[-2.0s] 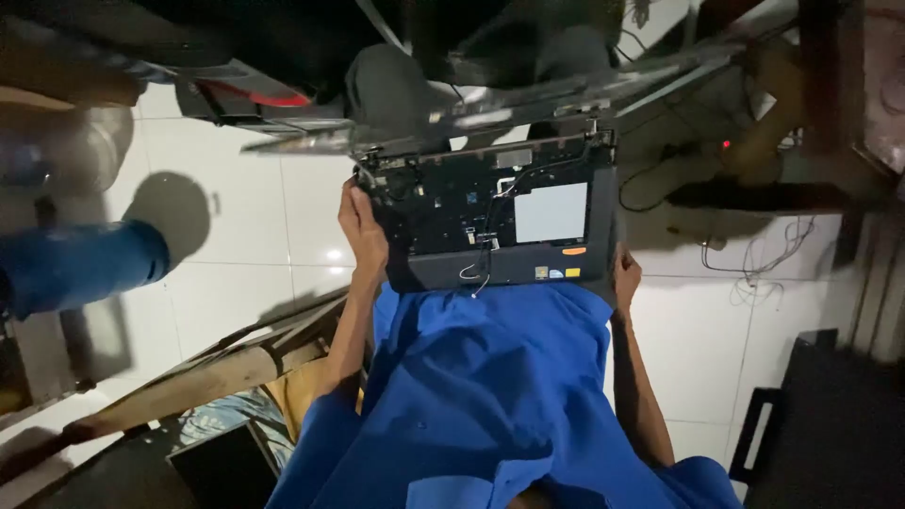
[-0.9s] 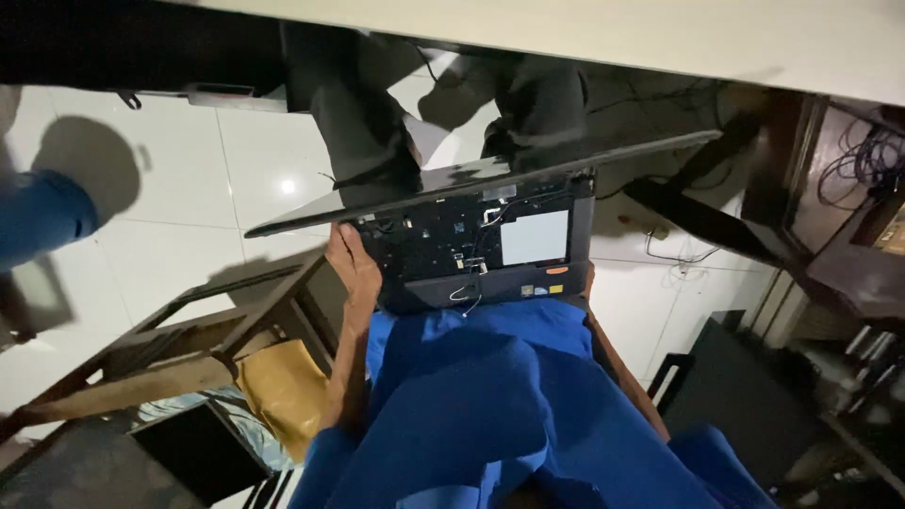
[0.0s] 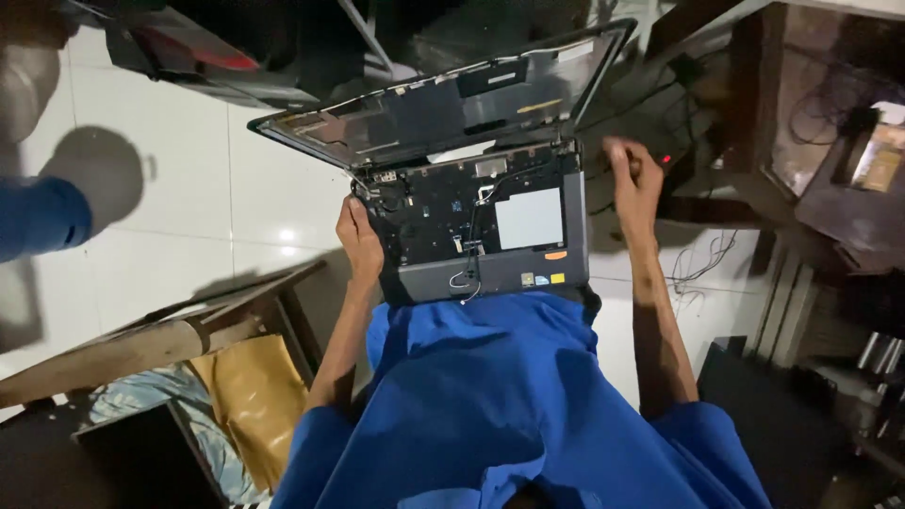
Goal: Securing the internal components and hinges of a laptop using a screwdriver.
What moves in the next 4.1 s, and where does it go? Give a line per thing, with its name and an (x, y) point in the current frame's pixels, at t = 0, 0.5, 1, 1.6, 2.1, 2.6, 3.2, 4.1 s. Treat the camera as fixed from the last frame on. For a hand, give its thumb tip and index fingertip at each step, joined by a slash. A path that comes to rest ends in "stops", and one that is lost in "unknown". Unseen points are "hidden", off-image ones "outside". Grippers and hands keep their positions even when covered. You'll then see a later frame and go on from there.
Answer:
partly disassembled black laptop: (467, 191) (471, 206) (480, 216) (481, 230) (471, 190) (451, 195) (483, 199) (474, 210)
amber-handled screwdriver: (635, 165) (620, 176) (637, 199) (625, 201) (628, 191) (643, 181) (648, 181) (637, 184)
left hand: (352, 207)/(365, 205) (358, 212)/(367, 200) (358, 210)/(363, 194) (350, 219)/(342, 250) (512, 214)/(511, 204) (533, 197)/(539, 179) (468, 208)/(475, 200) (313, 167)/(319, 190)
right hand: (613, 149)/(608, 145) (600, 155)/(589, 156) (619, 172)/(612, 196) (607, 179)/(618, 202) (605, 168)/(610, 179) (618, 164)/(627, 186) (620, 160)/(619, 173) (601, 170)/(607, 178)

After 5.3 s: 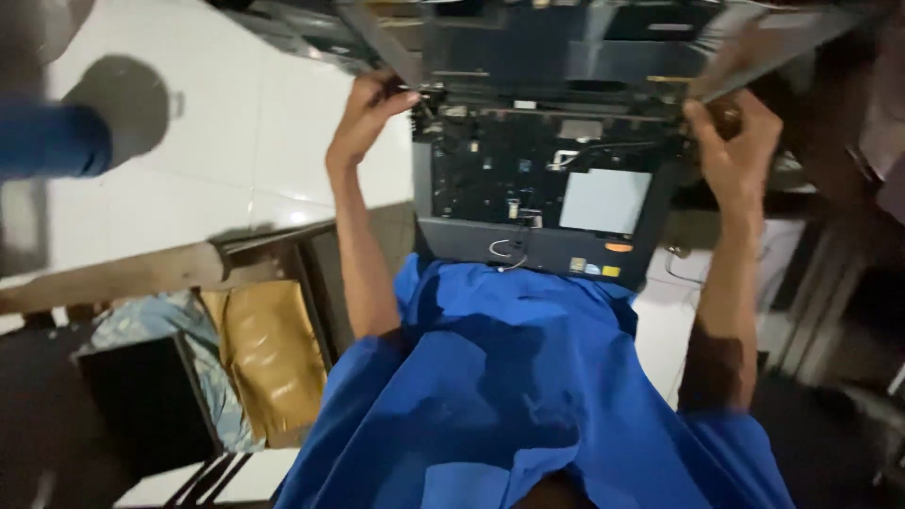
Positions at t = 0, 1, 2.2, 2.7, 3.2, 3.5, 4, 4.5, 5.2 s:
amber-handled screwdriver: (727, 119) (730, 124) (731, 116) (730, 119) (729, 118) (729, 119) (733, 124) (731, 126) (723, 165)
left hand: (420, 95)/(401, 109) (428, 86)/(429, 69) (438, 89)/(437, 82) (408, 96)/(407, 107) (408, 105)/(408, 88) (396, 106)/(405, 84) (422, 125)/(409, 145) (488, 163)/(483, 151) (642, 161)/(658, 149)
right hand: (689, 102)/(701, 112) (698, 104)/(698, 119) (696, 98)/(705, 112) (693, 100)/(704, 118) (693, 101)/(704, 120) (696, 102)/(706, 121) (701, 108)/(700, 108) (709, 107)/(701, 103) (695, 137)/(701, 132)

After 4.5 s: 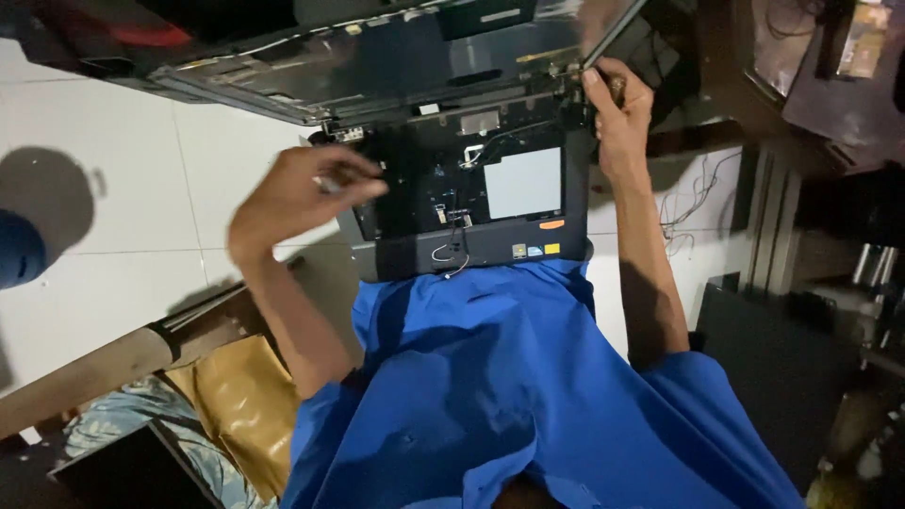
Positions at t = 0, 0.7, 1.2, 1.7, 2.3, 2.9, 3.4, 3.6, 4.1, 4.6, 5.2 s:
partly disassembled black laptop: (450, 139) (448, 137) (449, 138) (451, 138) (437, 136) (436, 135) (434, 134) (439, 142) (446, 148) (444, 146) (431, 158)
amber-handled screwdriver: (617, 89) (613, 133) (617, 138) (594, 143) (587, 154) (588, 155) (571, 146) (572, 156) (569, 180) (583, 177) (596, 177)
left hand: (383, 191)/(380, 178) (541, 145)/(551, 130) (557, 218)/(567, 155) (558, 199)/(545, 181) (550, 111)/(570, 105) (550, 116)/(573, 107) (548, 128)/(571, 107) (545, 139)/(573, 112) (550, 190)/(543, 161) (531, 188)/(536, 157) (507, 157)/(514, 149)
right hand: (590, 76)/(585, 73) (579, 113)/(585, 105) (586, 126)/(585, 118) (576, 125)/(575, 118) (568, 142)/(578, 125) (575, 142)/(578, 133) (573, 149)/(573, 131) (571, 159)/(574, 139) (558, 170)/(562, 149) (573, 177)/(565, 151) (570, 155)/(574, 148)

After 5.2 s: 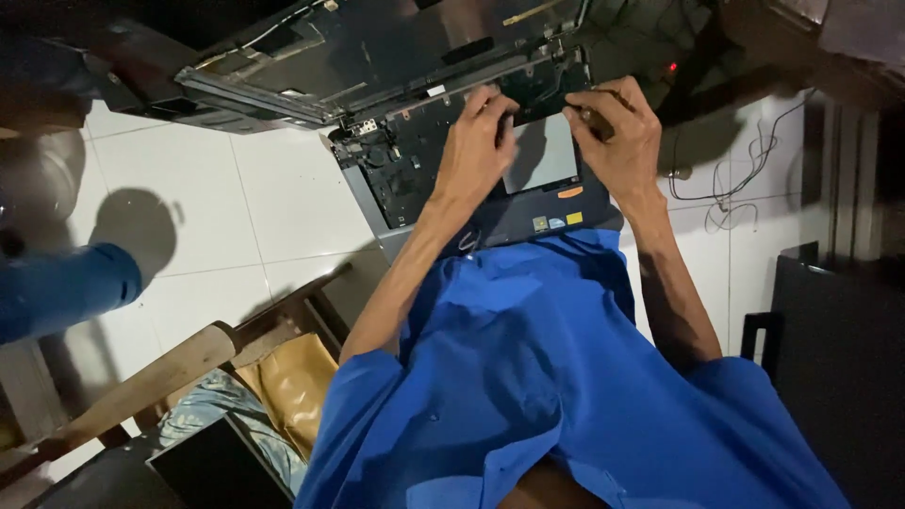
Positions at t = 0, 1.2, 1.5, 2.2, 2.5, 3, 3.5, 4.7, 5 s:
partly disassembled black laptop: (433, 130) (448, 122) stops
amber-handled screwdriver: (598, 124) (585, 105) (572, 101) (589, 99) (579, 106) (587, 102) (607, 63) (602, 57) (600, 40)
left hand: (509, 121)/(516, 111) (537, 172)/(547, 160) (554, 153)/(549, 140) (540, 131)/(546, 114) (536, 146)/(545, 122) (530, 125)/(537, 110) (530, 106)/(528, 98) (536, 103)/(539, 94) (523, 114)/(546, 88)
right hand: (569, 106)/(571, 97) (567, 88)/(570, 79) (568, 90)/(567, 86) (563, 85)/(567, 76) (565, 88)/(564, 80) (567, 87)/(567, 81) (567, 84)/(595, 85) (565, 68)/(572, 56) (562, 64)/(569, 55)

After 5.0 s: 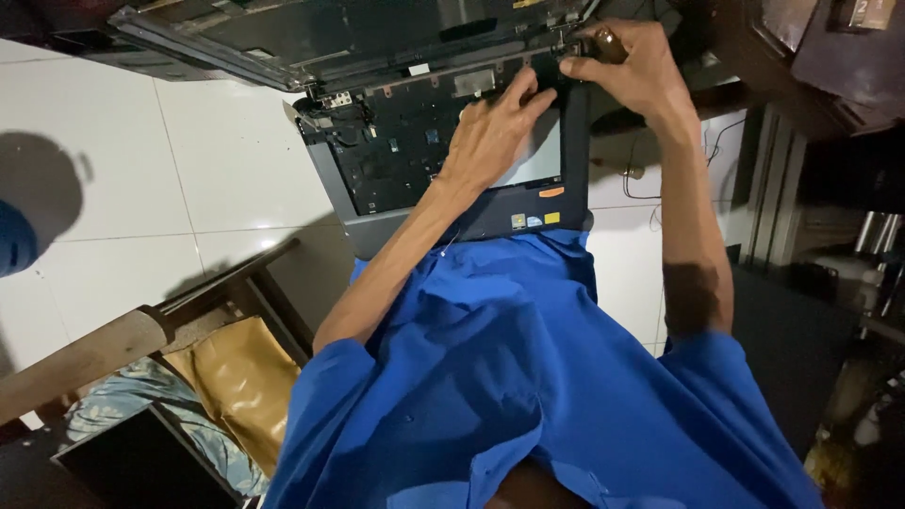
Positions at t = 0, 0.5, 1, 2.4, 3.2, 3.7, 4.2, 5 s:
amber-handled screwdriver: (607, 44) (601, 38) (607, 61) (593, 67) (604, 86) (585, 120) (581, 114) (578, 95)
left hand: (517, 110)/(545, 87) (511, 117)/(551, 88) (523, 110)/(545, 91) (534, 95)/(524, 93) (539, 97)/(527, 96) (538, 97)/(525, 96) (521, 110)/(532, 91) (491, 112)/(517, 89)
right hand: (565, 64)/(572, 55) (563, 61)/(580, 58) (567, 71)/(569, 42) (566, 84)/(567, 69) (567, 85)/(588, 44) (564, 99)/(568, 85) (567, 92)/(579, 103) (570, 87)/(573, 85)

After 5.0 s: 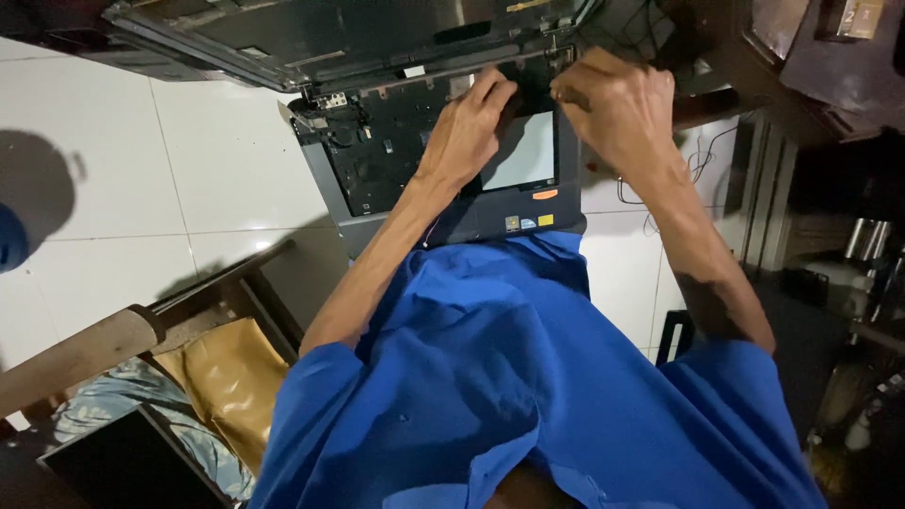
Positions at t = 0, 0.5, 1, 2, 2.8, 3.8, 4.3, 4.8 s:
amber-handled screwdriver: (571, 96) (566, 104) (563, 106) (593, 90) (574, 120) (584, 93) (578, 94) (589, 85)
left hand: (485, 113)/(511, 90) (506, 161)/(516, 137) (480, 122)/(511, 96) (517, 112)/(528, 82) (545, 207)/(541, 146) (528, 185)/(544, 143) (520, 96)/(528, 68) (528, 89)/(525, 44)
right hand: (563, 88)/(566, 87) (556, 89)/(561, 89) (549, 87)/(560, 91) (552, 86)/(567, 82) (549, 101)/(554, 86) (560, 88)/(560, 79) (561, 91)/(562, 73) (573, 82)/(570, 70)

